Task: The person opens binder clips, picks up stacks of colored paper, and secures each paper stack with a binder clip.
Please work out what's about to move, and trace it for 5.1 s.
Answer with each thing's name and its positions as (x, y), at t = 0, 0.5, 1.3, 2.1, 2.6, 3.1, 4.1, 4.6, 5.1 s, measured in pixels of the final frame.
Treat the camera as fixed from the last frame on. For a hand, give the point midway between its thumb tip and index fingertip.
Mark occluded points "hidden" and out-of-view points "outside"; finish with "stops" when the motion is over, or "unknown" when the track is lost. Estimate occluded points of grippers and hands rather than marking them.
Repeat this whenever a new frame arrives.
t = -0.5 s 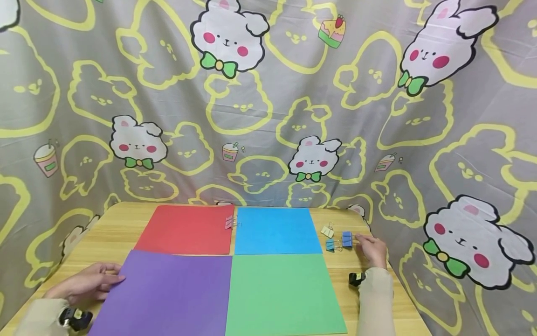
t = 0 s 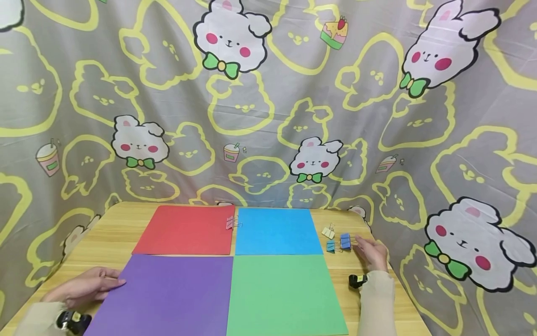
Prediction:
purple paper stack: (169, 295) (169, 296) (167, 292) (165, 286) (168, 278) (171, 273) (184, 259) (188, 256) (192, 255)
large periwinkle-blue binder clip: (345, 242) (345, 241) hidden (346, 235) (349, 232) (346, 230) (341, 224) (338, 223) (334, 223)
left hand: (125, 284) (122, 284) (120, 281) (117, 278) (122, 271) (127, 266) (136, 252) (140, 250) (144, 245)

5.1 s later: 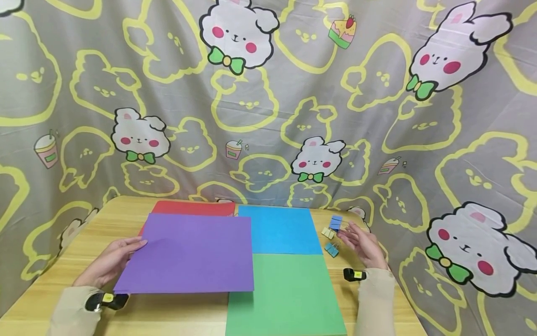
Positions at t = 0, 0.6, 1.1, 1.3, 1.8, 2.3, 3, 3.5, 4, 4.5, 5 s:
purple paper stack: (191, 252) (198, 251) (202, 248) (204, 248) (205, 248) (205, 246) (207, 244) (207, 243) (209, 243) stops
large periwinkle-blue binder clip: (336, 223) (329, 222) (324, 222) (322, 222) (313, 221) (306, 223) (299, 224) (295, 226) (292, 228) (289, 230) (284, 232)
left hand: (143, 242) (149, 242) (154, 239) (156, 240) (156, 238) (157, 237) (157, 236) (158, 236) (160, 237) (162, 237) (165, 237)
right hand: (349, 226) (342, 225) (338, 224) (336, 224) (325, 224) (317, 225) (311, 227) (308, 228) (305, 230) (301, 231) (296, 234)

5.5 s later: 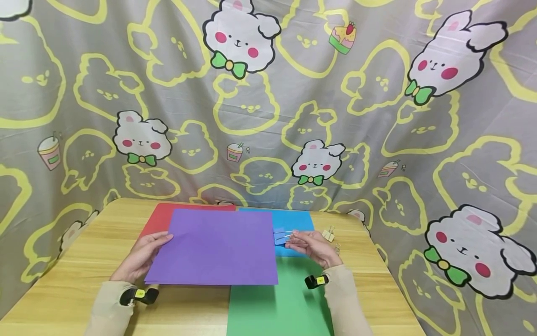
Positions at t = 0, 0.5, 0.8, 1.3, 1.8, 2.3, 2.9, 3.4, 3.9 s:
right hand: (291, 237) (288, 238) (287, 238) (285, 238) (286, 238) (285, 238) (285, 238) (283, 235) (280, 239)

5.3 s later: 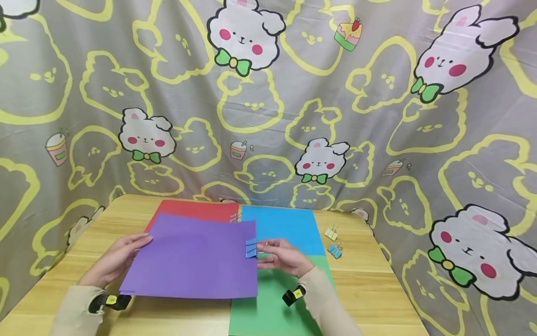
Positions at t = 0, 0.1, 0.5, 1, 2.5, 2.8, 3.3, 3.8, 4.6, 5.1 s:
purple paper stack: (198, 256) (195, 258) (180, 267) (172, 277) (172, 288) stops
large periwinkle-blue binder clip: (251, 248) (248, 250) (236, 257) (228, 266) (227, 276) stops
left hand: (148, 240) (146, 242) (132, 250) (129, 260) (124, 273) (122, 276) (117, 277) (114, 271) (134, 242) (182, 225)
right hand: (256, 249) (253, 250) (240, 258) (231, 267) (231, 276) (231, 275) (231, 275) (230, 276) (265, 246) (313, 222)

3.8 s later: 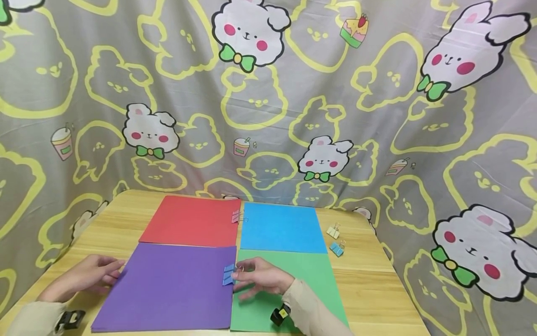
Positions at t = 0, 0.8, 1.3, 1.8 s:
left hand: (118, 265) (138, 238) (186, 221) (226, 223)
right hand: (232, 273) (268, 243) (315, 221) (341, 227)

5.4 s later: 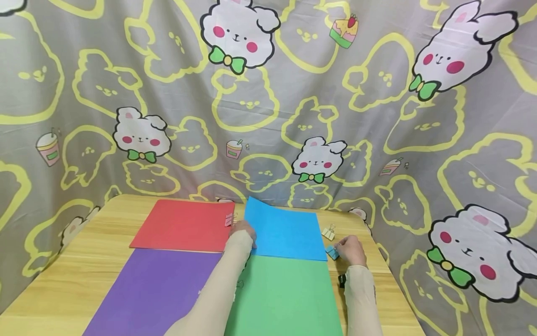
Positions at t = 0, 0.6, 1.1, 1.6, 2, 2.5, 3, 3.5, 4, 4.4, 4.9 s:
blue paper stack: hidden (281, 233) (281, 232) (282, 231) (282, 228) (281, 224) (280, 220) (277, 217) (274, 217) (271, 217) (266, 218)
small teal binder clip: (332, 252) (332, 252) (332, 250) (334, 250) (334, 250) (333, 247) (333, 243) (333, 239) (330, 238) stops
right hand: (339, 249) (339, 249) (339, 249) (340, 246) (340, 246) (339, 244) (342, 238) (342, 237) (338, 238) (339, 237) (339, 232)

